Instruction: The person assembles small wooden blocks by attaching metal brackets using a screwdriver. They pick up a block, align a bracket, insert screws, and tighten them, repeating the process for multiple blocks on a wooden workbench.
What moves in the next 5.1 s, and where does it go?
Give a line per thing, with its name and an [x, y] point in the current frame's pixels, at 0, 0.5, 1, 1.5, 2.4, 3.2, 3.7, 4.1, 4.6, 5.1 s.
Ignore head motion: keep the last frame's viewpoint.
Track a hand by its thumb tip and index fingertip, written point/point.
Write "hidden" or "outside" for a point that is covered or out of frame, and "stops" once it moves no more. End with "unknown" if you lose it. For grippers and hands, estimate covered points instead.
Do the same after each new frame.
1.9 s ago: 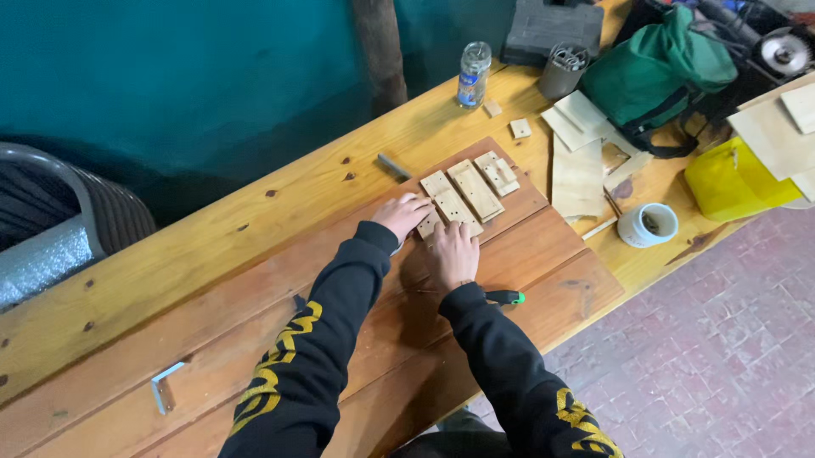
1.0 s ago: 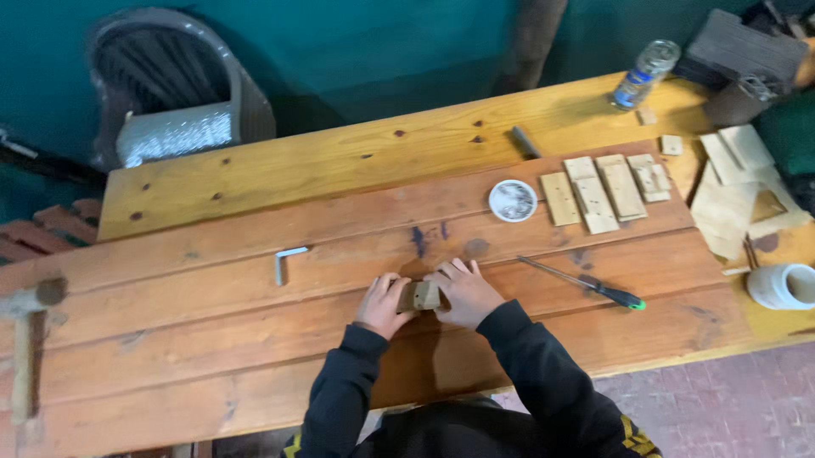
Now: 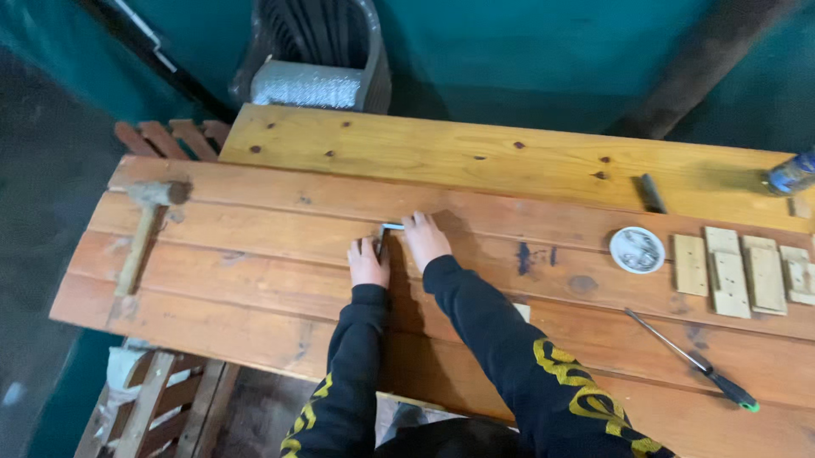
metal L-bracket: [386, 234] [387, 233] [467, 316] [490, 319] [485, 314] [484, 310] stops
left hand: [385, 247]/[375, 239] [379, 250]/[376, 244] [476, 322]/[472, 302] [484, 322]/[483, 314] [476, 319]/[477, 305] [482, 316]/[477, 308] [498, 349]/[494, 320] [484, 333]/[489, 318] stops
right hand: [401, 236]/[405, 222] [414, 234]/[414, 241] [485, 313]/[484, 310] [505, 330]/[506, 319] [501, 322]/[508, 318] [502, 321]/[506, 317] [504, 320]/[503, 316] [506, 318]/[504, 314] [622, 253]/[617, 257] [532, 299]/[532, 294]

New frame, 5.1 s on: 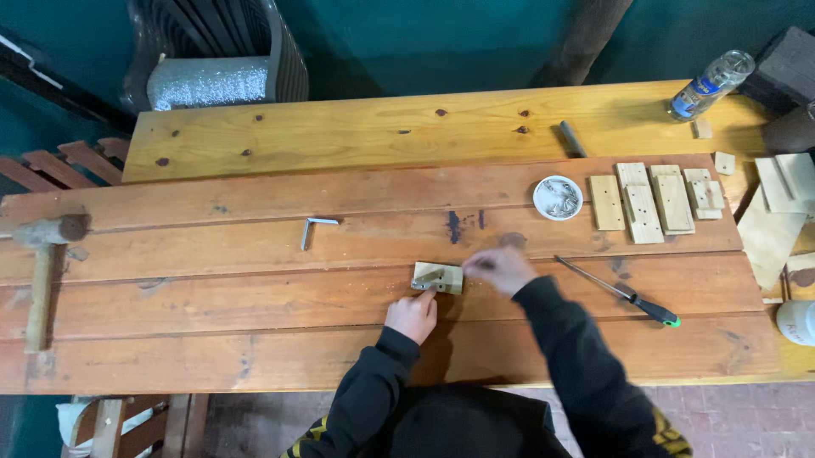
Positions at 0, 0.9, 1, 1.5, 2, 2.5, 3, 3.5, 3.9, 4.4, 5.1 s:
small drilled wooden block: [438, 277] [438, 277] [431, 273] [436, 276] [438, 280] [444, 288] [444, 288] [444, 288] [444, 288] [443, 290] [441, 295]
black and green screwdriver: [624, 294] [624, 294] [624, 294] [624, 294] [624, 294] [621, 293] [571, 293] [472, 304] [462, 298] [431, 294] [432, 293]
small metal screw: [463, 267] [438, 280] [439, 281] [432, 288] stops
right hand: [467, 267]/[467, 262] [442, 284]/[441, 278] [442, 285]/[443, 281] [435, 296]/[441, 292] [434, 296]/[442, 294] [615, 312]/[640, 299] [580, 306]/[604, 297] [470, 306]/[483, 287] [463, 301]/[477, 278] [431, 296]/[438, 284] [431, 296]/[432, 272]

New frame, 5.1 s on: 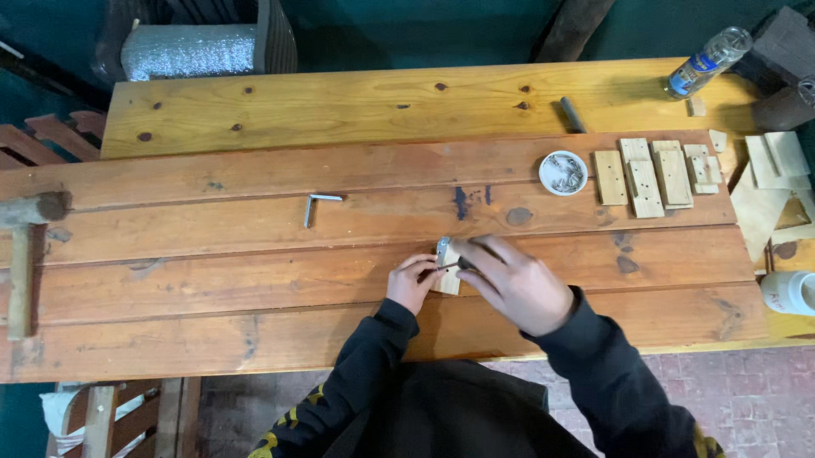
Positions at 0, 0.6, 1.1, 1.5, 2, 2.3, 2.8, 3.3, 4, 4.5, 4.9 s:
black and green screwdriver: [460, 263] [454, 259] [457, 262] [455, 259] [454, 260] [455, 254] [457, 253] [460, 256] [527, 259] [543, 263] [540, 263]
left hand: [442, 270]/[438, 266] [443, 272]/[439, 266] [439, 272]/[436, 266] [438, 273]/[435, 267] [437, 272]/[435, 268] [438, 271]/[435, 267] [441, 270]/[435, 267] [439, 271]/[435, 269] [441, 270]/[438, 267] [440, 273]/[440, 268] [458, 306]/[430, 229]
right hand: [456, 266]/[456, 243] [447, 263]/[462, 247] [453, 258]/[475, 259] [446, 262]/[448, 260] [453, 257]/[469, 250] [459, 272]/[449, 260] [448, 257]/[476, 244] [457, 259]/[468, 261] [531, 257]/[550, 255] [551, 281]/[571, 276] [572, 199]/[576, 192]

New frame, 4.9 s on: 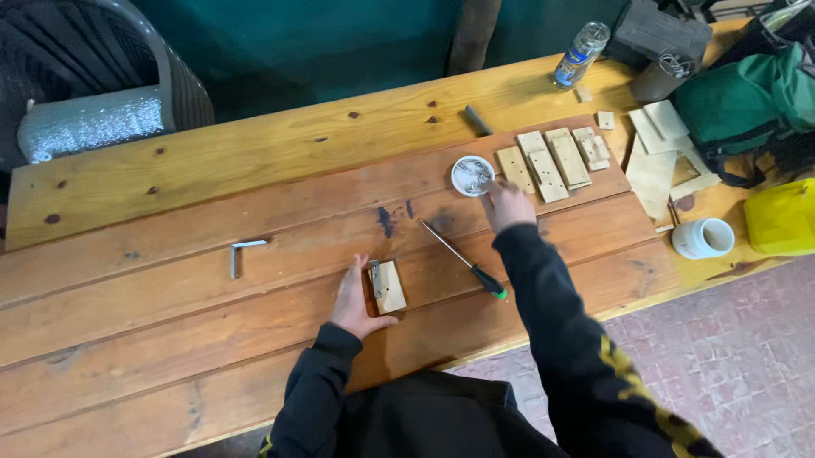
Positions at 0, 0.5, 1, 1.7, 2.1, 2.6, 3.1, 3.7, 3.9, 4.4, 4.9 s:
black and green screwdriver: [470, 266] [470, 266] [470, 266] [470, 266] [470, 266] [470, 266] [470, 266] [470, 266] [470, 266] [471, 263] [438, 261]
small metal screw: hidden hidden [382, 267] [373, 273] [373, 272] [375, 267] [368, 275] stops
left hand: [397, 322]/[356, 254] [394, 320]/[367, 261] [392, 320]/[370, 268] [389, 317]/[368, 269] [392, 317]/[368, 268] [374, 296]/[353, 265] [370, 283]/[368, 274] stops
right hand: [484, 197]/[487, 191] [476, 182]/[477, 184] [384, 273]/[384, 270] [373, 273]/[377, 270] [374, 274]/[378, 269] [375, 274]/[378, 269] [370, 278]/[372, 277] [371, 277]/[375, 275] [370, 277]/[374, 273] [469, 283]/[493, 263] [441, 260]/[461, 238]

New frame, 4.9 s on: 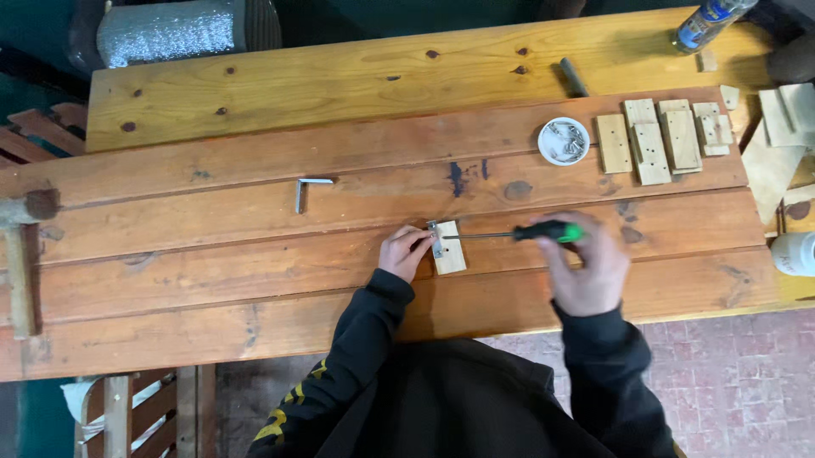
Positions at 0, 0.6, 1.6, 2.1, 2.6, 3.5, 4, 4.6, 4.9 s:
black and green screwdriver: [522, 233] [479, 226] [448, 223] [449, 221] [454, 222] [447, 227] [451, 217] stops
right hand: [531, 233]/[563, 213] [481, 226]/[494, 213] [445, 227]/[433, 185] [420, 225]/[453, 212] [433, 230]/[457, 211] [434, 232]/[435, 211] [450, 227]/[443, 217] [425, 228]/[449, 206] [447, 226]/[441, 219]

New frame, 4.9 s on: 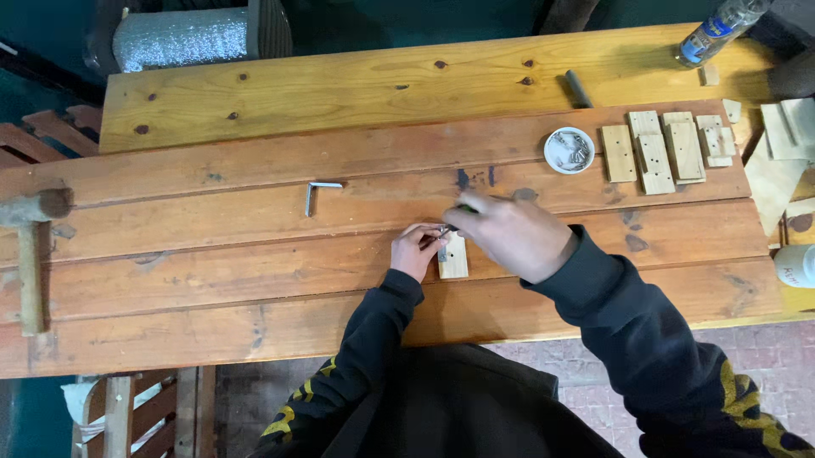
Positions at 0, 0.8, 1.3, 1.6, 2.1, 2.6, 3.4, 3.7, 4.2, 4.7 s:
right hand: [462, 228]/[456, 221] [459, 229]/[458, 219] [443, 243]/[449, 218] [462, 225]/[459, 234] [461, 225]/[459, 228] [473, 225]/[449, 228] [451, 223]/[460, 213] [457, 229]/[453, 211] [448, 233]/[447, 241] [458, 210]/[463, 224]

